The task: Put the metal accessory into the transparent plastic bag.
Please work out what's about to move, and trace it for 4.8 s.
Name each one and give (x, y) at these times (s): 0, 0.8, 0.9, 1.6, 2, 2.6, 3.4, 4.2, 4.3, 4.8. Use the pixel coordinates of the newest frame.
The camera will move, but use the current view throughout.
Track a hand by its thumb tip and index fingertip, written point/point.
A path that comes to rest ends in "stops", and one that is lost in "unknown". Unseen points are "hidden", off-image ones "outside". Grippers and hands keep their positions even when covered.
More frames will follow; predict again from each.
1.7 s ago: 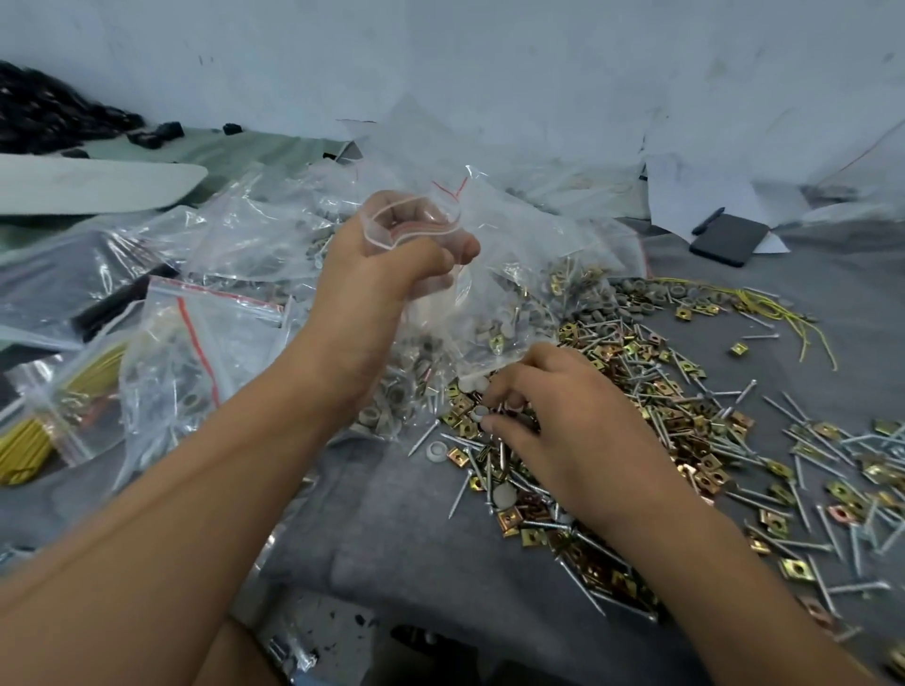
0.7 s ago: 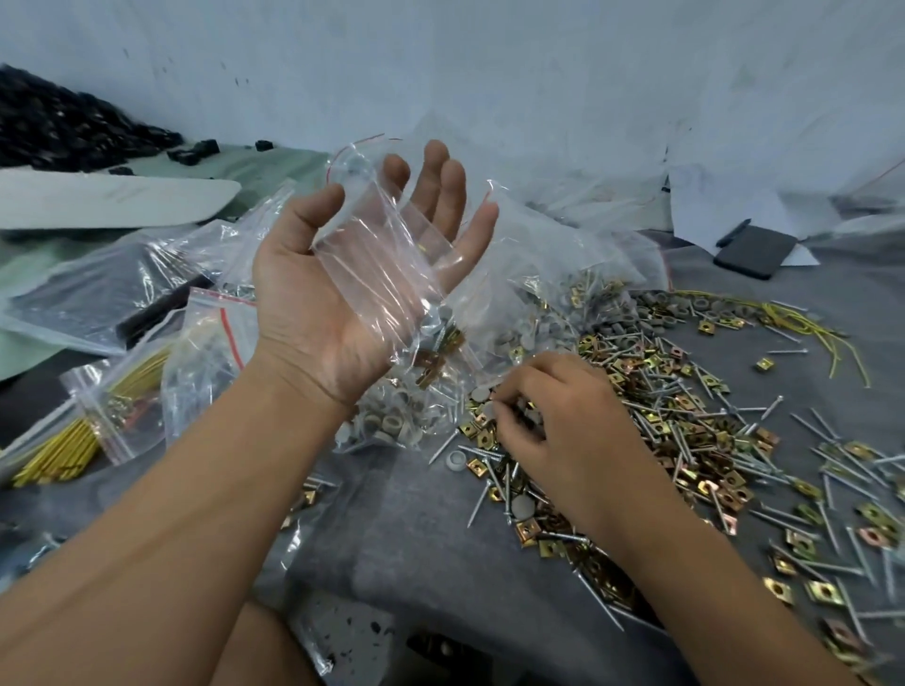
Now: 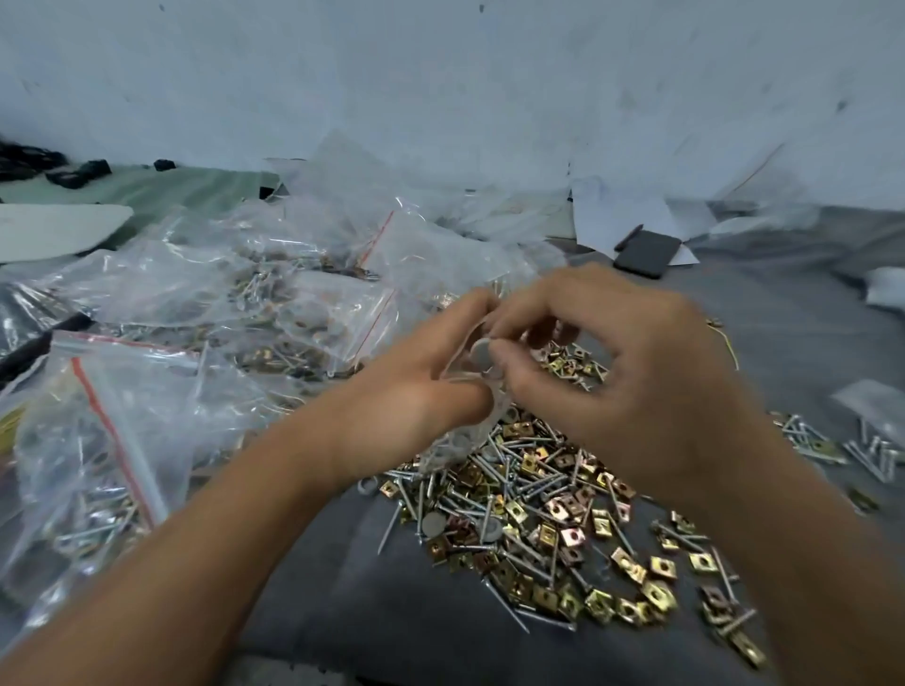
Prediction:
clear zip bag with hardware: (467, 403) (523, 390) (554, 390) (562, 379) (560, 375) (561, 379) (558, 390) (530, 399) (537, 409) (527, 430)
left hand: (475, 402)/(510, 351) (520, 329)/(539, 317) (526, 330)/(540, 310) (554, 325)/(552, 317) (583, 323)/(580, 314) (603, 325)/(599, 315) (602, 333)/(593, 328) (583, 334)/(539, 333) (575, 345)/(543, 340) (584, 360)/(586, 340)
right hand: (505, 353)/(504, 345) (585, 345)/(611, 302) (618, 325)/(648, 278) (657, 320)/(699, 279) (613, 330)/(653, 288) (633, 321)/(672, 282) (641, 320)/(681, 300) (641, 334)/(670, 264) (645, 334)/(671, 263) (599, 356)/(640, 282)

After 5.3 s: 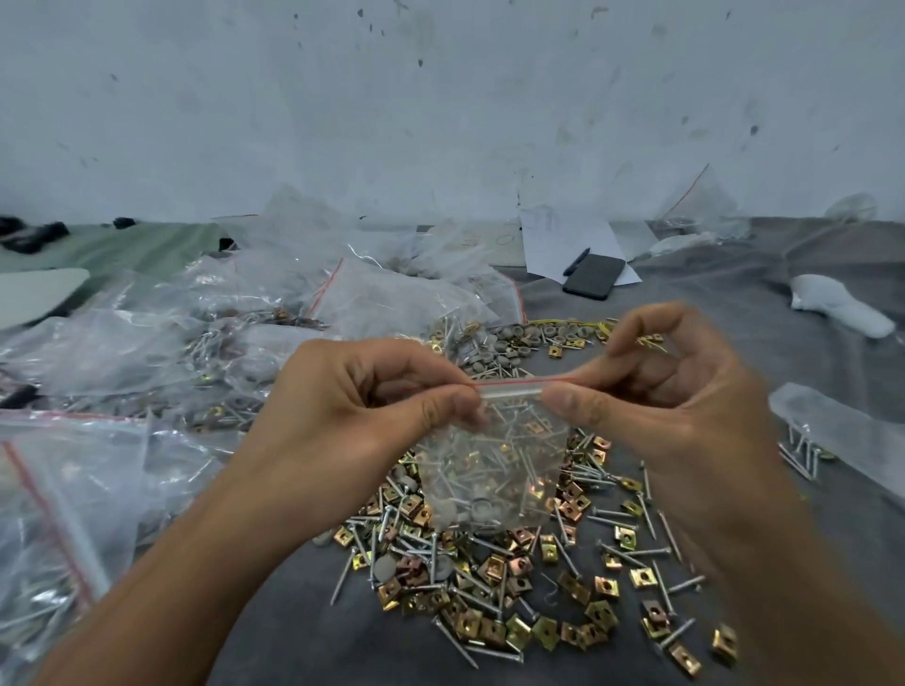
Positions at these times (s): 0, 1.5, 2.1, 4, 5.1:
clear zip bag with hardware: (492, 453) hidden (132, 348) stops

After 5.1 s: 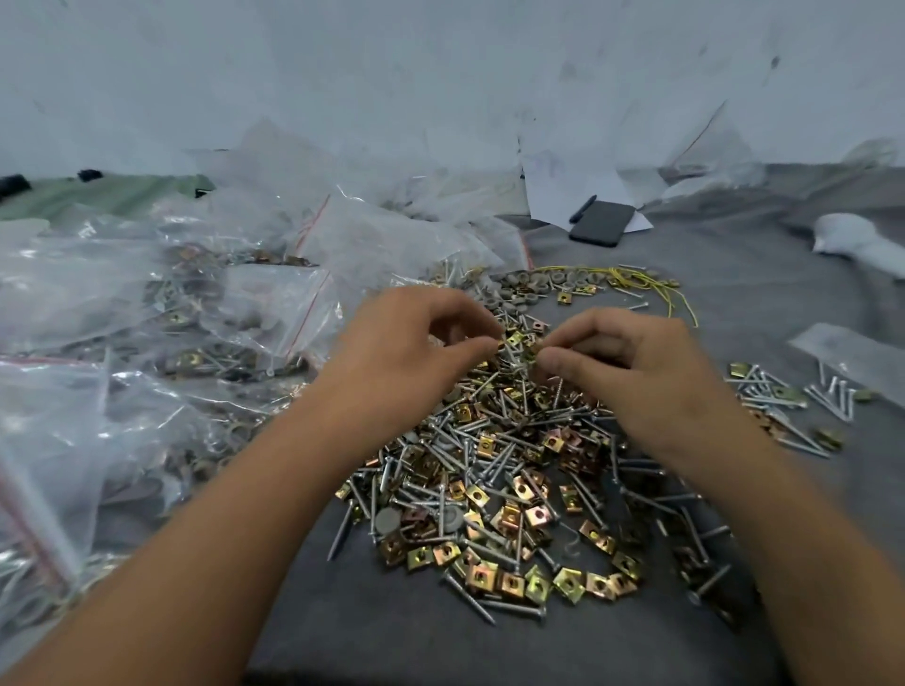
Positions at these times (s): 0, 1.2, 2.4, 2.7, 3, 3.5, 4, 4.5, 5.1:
clear zip bag with red strip: (855, 361) (855, 361) (855, 361) (855, 361) (890, 369) (758, 251) (633, 311) (526, 278) (563, 309)
few silver screws with brass clip: hidden (507, 348) (544, 343) (546, 358) (544, 363) (540, 355) (528, 327) (484, 311) (499, 320)
left hand: (497, 343)/(500, 332) (508, 366)/(504, 361) (564, 367)/(579, 391) (553, 348)/(588, 369) (554, 340)/(591, 357) (577, 337)/(575, 346) (584, 336)/(588, 343) (551, 315)/(550, 323) (566, 344)/(540, 368)
right hand: (542, 359)/(543, 354) (520, 357)/(525, 332) (647, 310)/(635, 283) outside (852, 404)/(879, 387) (794, 231)/(772, 235) (670, 297)/(663, 290) (557, 316)/(567, 301) (628, 302)/(650, 305)

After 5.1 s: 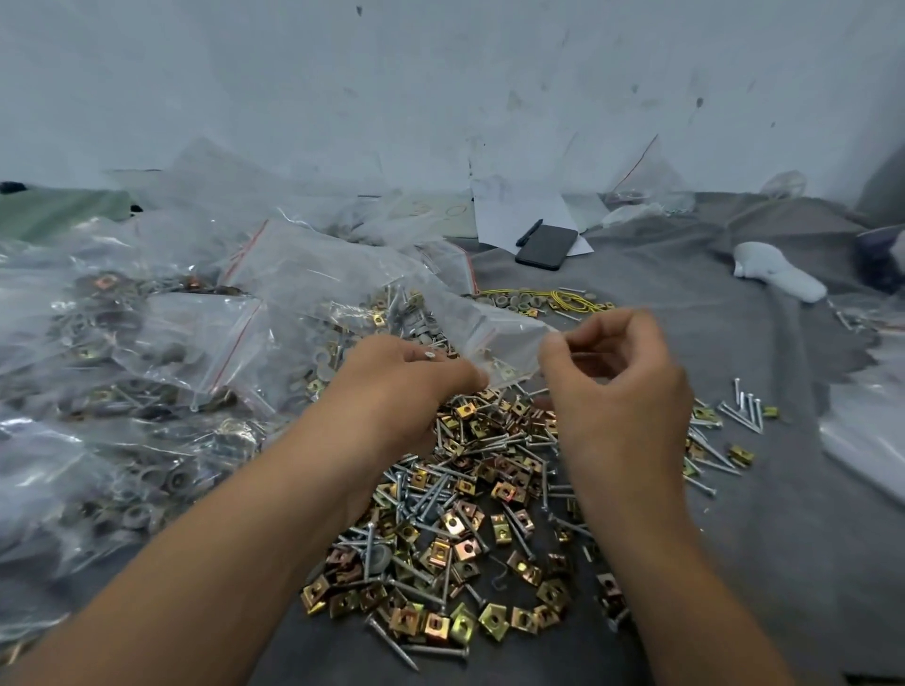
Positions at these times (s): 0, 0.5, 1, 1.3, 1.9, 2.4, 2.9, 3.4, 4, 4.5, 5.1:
clear zip bag with red strip: (495, 339) (491, 340) (478, 349) (471, 346) (431, 287) (431, 287) (423, 263) (545, 368) (433, 483) (457, 451) (483, 417)
few silver screws with brass clip: (428, 354) (432, 370) (436, 389) (448, 374) (439, 377) (365, 327) (341, 306) (367, 325) (381, 327) (342, 315) (429, 384)
left hand: (494, 376)/(467, 401) (505, 390)/(490, 403) (443, 358)/(482, 383) (429, 405)/(500, 373) (427, 364)/(483, 364) (367, 341)/(390, 330) (345, 312)/(367, 304) (370, 333)/(388, 320) (373, 342)/(391, 327) (340, 325)/(355, 321) (411, 385)/(429, 387)
right hand: (551, 335)/(569, 339) (501, 370)/(511, 315) (485, 384)/(482, 325) (481, 413)/(471, 331) (482, 391)/(467, 321) (443, 326)/(487, 287) (446, 280)/(454, 288) (537, 308)/(554, 255) (357, 625)/(392, 372) unknown

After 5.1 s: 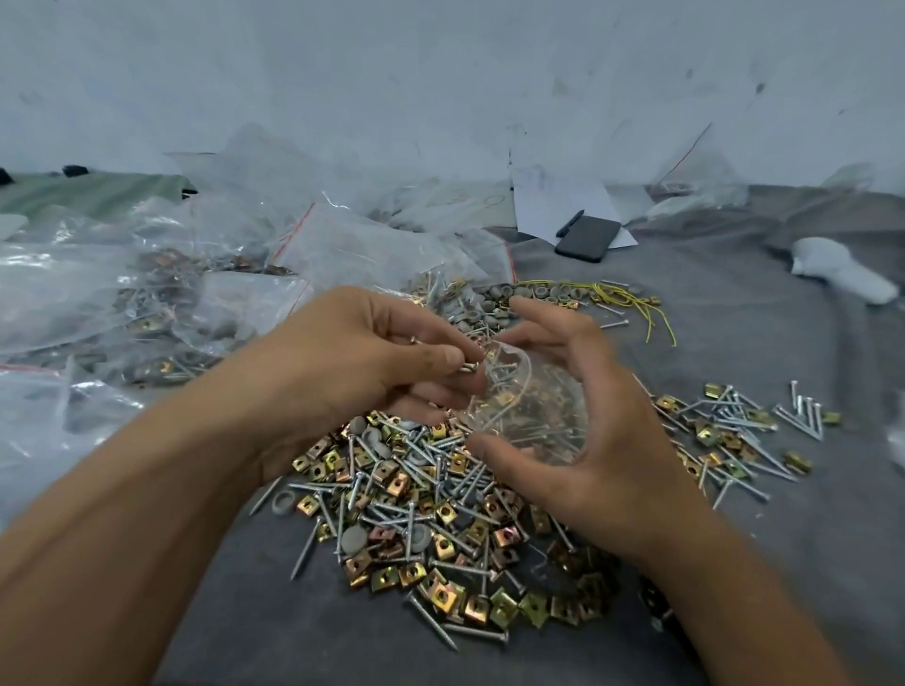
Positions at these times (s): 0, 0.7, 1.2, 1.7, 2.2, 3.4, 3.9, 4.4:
clear zip bag with red strip: (530, 403) (534, 406) (559, 390) (526, 362) (540, 362) (565, 365) (609, 418) (626, 421)
small bunch of silver screws: hidden hidden hidden hidden hidden hidden (726, 327) (694, 348)
left hand: (457, 368)/(475, 370) (486, 335)/(503, 334) (511, 343)/(490, 326) (459, 318)/(447, 296) (486, 327)/(469, 308) (520, 350)/(526, 333) (571, 417)/(593, 403) (598, 425)/(610, 413)
right hand: (473, 447)/(518, 306) (494, 401)/(535, 313) (788, 384)/(787, 385) (765, 441)/(770, 442) (773, 400)/(786, 412) (776, 402)/(759, 404) (748, 344)/(741, 341) (719, 375)/(718, 363)

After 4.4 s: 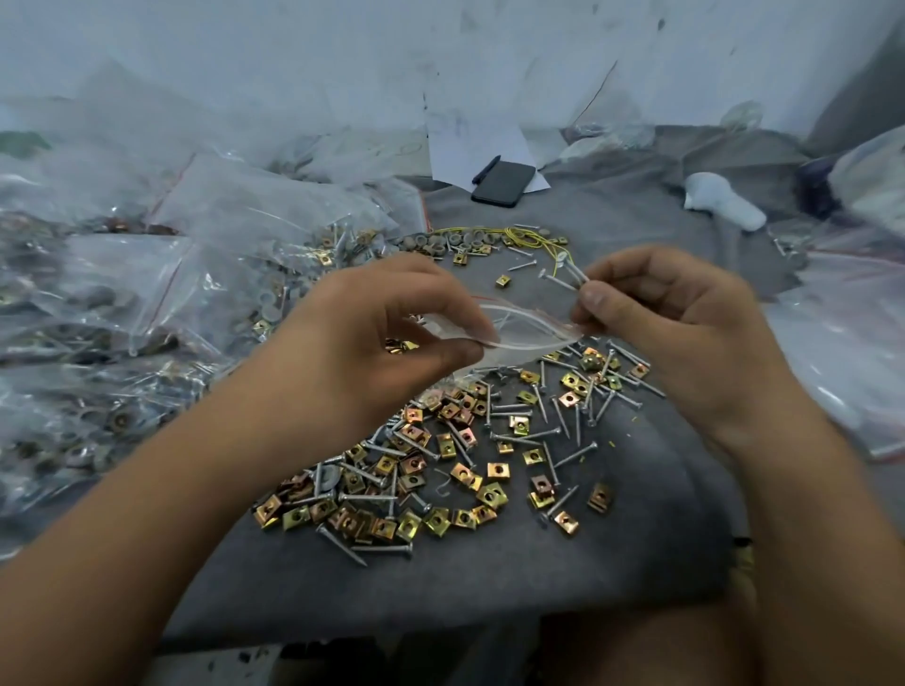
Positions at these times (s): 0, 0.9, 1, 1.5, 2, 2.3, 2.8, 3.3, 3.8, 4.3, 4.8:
clear zip bag with red strip: (502, 344) (496, 331) (488, 331) (479, 326) (448, 303) (390, 266) (352, 264) (330, 275) (334, 285) (346, 284) (348, 283)
small bunch of silver screws: (566, 273) (511, 313) (509, 316) hidden hidden hidden hidden hidden hidden hidden hidden
brass clip nuts: hidden hidden hidden hidden hidden hidden hidden hidden hidden (477, 379) (469, 347)
left hand: (477, 350)/(490, 338) (487, 335)/(486, 322) (489, 333)/(474, 314) (483, 325)/(460, 306) (412, 256)/(385, 242) (332, 201)/(317, 205) (311, 199)/(292, 201) (283, 215)/(264, 219) (276, 231)/(259, 233) (295, 231)/(281, 232) (302, 234)/(286, 235)
right hand: (587, 296)/(586, 285) (535, 313)/(536, 310) (525, 315)/(525, 317) (498, 286)/(487, 268) (576, 213)/(589, 169) (536, 292)/(527, 295) (437, 402)/(424, 384) (432, 402)/(439, 387) (462, 409)/(465, 392) (485, 392)/(471, 373) (488, 354)/(477, 316)

